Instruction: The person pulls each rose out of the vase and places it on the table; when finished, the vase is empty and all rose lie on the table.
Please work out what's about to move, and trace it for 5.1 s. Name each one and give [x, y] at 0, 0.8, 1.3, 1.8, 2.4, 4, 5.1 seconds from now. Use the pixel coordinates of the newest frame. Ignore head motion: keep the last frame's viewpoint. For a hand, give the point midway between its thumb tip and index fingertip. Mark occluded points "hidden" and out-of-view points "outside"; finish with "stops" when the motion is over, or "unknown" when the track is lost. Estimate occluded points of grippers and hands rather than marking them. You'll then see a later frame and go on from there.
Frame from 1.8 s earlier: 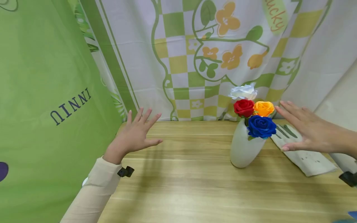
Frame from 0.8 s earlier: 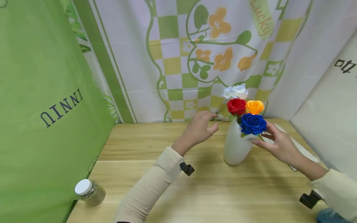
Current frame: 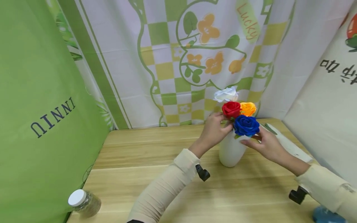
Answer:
red rose: [231, 110] [234, 105] [236, 103] [239, 103] [239, 97] [226, 65] [209, 24]
left hand: [234, 122] [234, 115] [234, 113] [235, 113] [236, 108] [225, 80] [208, 47]
right hand: [244, 132] [243, 131] [243, 131] [243, 131] [243, 132] [250, 127] unknown

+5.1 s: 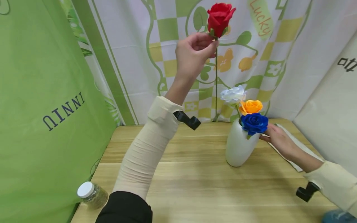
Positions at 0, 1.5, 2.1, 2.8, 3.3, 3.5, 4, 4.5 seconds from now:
red rose: [220, 19] [199, 106] [204, 127] [209, 134] [211, 136] stops
left hand: [218, 43] [203, 117] [208, 137] [211, 142] [213, 145] [213, 146] [217, 137] [229, 114]

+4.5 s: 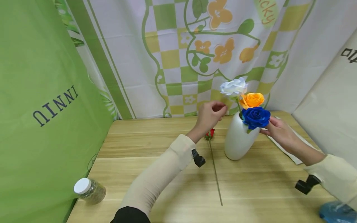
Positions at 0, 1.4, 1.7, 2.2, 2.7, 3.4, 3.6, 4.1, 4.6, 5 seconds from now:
white rose: [234, 87] [235, 86] [236, 81] [238, 73] [245, 63] [247, 52] [249, 47] [255, 35] [260, 25] [262, 17]
left hand: [230, 108] [239, 101] [239, 98] [241, 91] [245, 83] [248, 74] [249, 70] [254, 61] [258, 55] [259, 48]

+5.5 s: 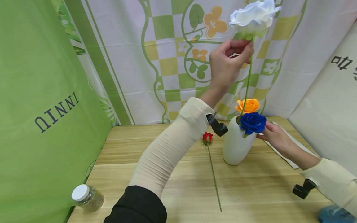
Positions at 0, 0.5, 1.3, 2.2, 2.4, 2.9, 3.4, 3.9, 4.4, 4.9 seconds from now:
white rose: [254, 17] [254, 9] [238, 3] [207, 74] [204, 86] [196, 110] [197, 122] [198, 130] [196, 132] [194, 132]
left hand: [251, 48] [254, 38] [241, 31] [209, 89] [206, 98] [200, 121] [198, 134] [199, 138] [195, 140] [198, 137]

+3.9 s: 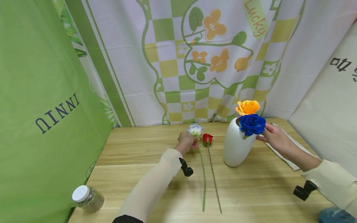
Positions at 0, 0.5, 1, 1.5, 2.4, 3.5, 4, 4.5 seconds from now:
orange rose: [247, 108] [247, 108] [247, 108] [247, 108] [247, 108] [252, 106] [247, 99] [242, 93]
left hand: [198, 139] [195, 141] [198, 137] [210, 128] [238, 115] [247, 114] [244, 111] [240, 106]

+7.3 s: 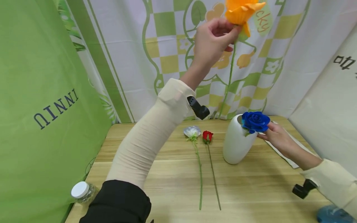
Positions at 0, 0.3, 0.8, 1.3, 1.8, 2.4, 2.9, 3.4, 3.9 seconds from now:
orange rose: [243, 10] [219, 27] [182, 57] [176, 80] [171, 101] [173, 122] [175, 131] [176, 132] [178, 133]
left hand: [238, 32] [219, 46] [187, 68] [180, 89] [175, 109] [176, 129] [178, 137] stops

